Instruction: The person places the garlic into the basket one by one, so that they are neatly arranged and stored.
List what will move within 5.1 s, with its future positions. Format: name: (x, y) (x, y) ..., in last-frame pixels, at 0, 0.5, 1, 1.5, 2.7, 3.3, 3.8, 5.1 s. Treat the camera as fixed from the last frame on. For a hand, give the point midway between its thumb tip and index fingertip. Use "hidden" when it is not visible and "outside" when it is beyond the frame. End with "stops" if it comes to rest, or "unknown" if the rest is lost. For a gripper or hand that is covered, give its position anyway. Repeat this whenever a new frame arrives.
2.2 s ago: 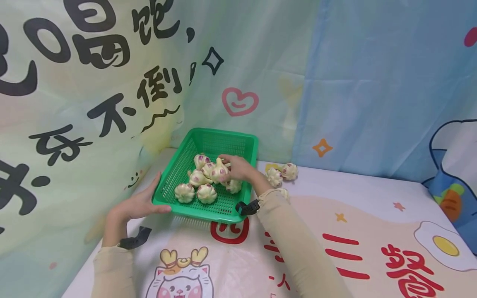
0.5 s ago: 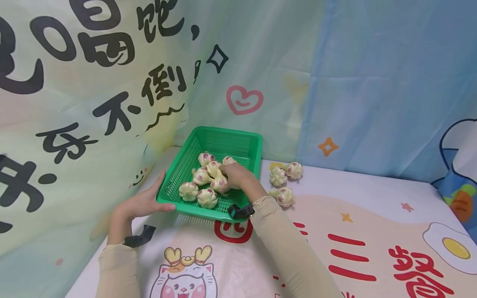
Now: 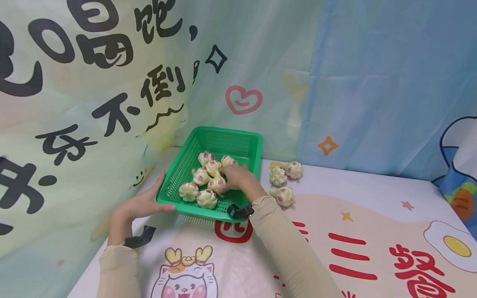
right hand: (223, 179) (221, 171) (242, 150) (287, 177) (284, 191) (282, 186) (284, 186) (288, 187)

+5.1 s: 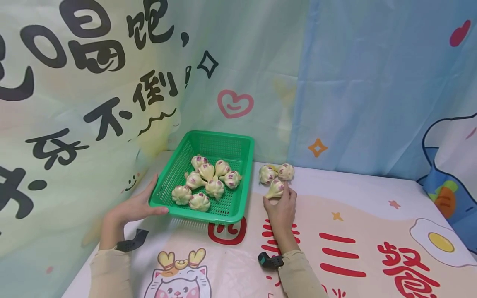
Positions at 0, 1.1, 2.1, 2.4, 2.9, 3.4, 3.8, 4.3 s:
white garlic bulb with purple markings: (276, 189) (279, 188) (279, 183) (277, 180) (274, 176) (268, 172) (261, 168) (254, 164)
right hand: (280, 188) (283, 188) (282, 184) (281, 181) (278, 176) (273, 173) (266, 168) (258, 166)

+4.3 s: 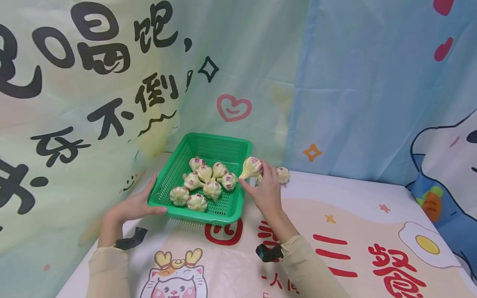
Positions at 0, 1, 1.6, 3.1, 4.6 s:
white garlic bulb with purple markings: (251, 166) (238, 159) (233, 156) (225, 160) (213, 174)
right hand: (256, 169) (243, 159) (238, 155) (230, 159) (231, 159)

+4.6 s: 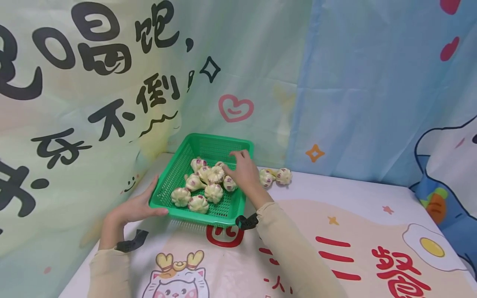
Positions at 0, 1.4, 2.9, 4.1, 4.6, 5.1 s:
right hand: (233, 160) (287, 170) (288, 173) stops

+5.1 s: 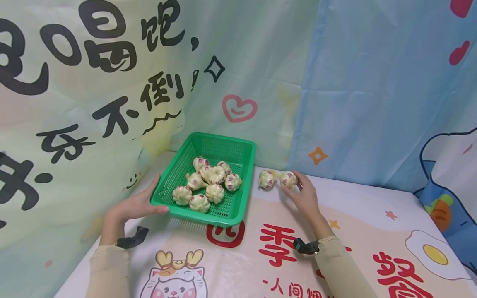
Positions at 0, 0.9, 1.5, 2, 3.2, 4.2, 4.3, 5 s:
white garlic bulb with purple markings: (288, 180) (277, 175) (268, 172) (257, 168) (241, 158) (238, 155) (237, 156) (235, 159)
right hand: (292, 178) (281, 175) (272, 172) (262, 168) (246, 157) (243, 154) (243, 155) (240, 158)

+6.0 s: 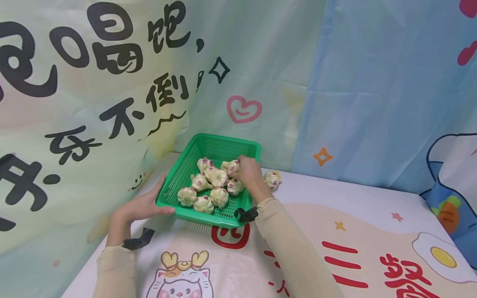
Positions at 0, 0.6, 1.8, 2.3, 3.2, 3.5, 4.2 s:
right hand: (240, 167) (238, 174) (268, 157) (283, 169) (282, 178) (280, 179) (278, 181)

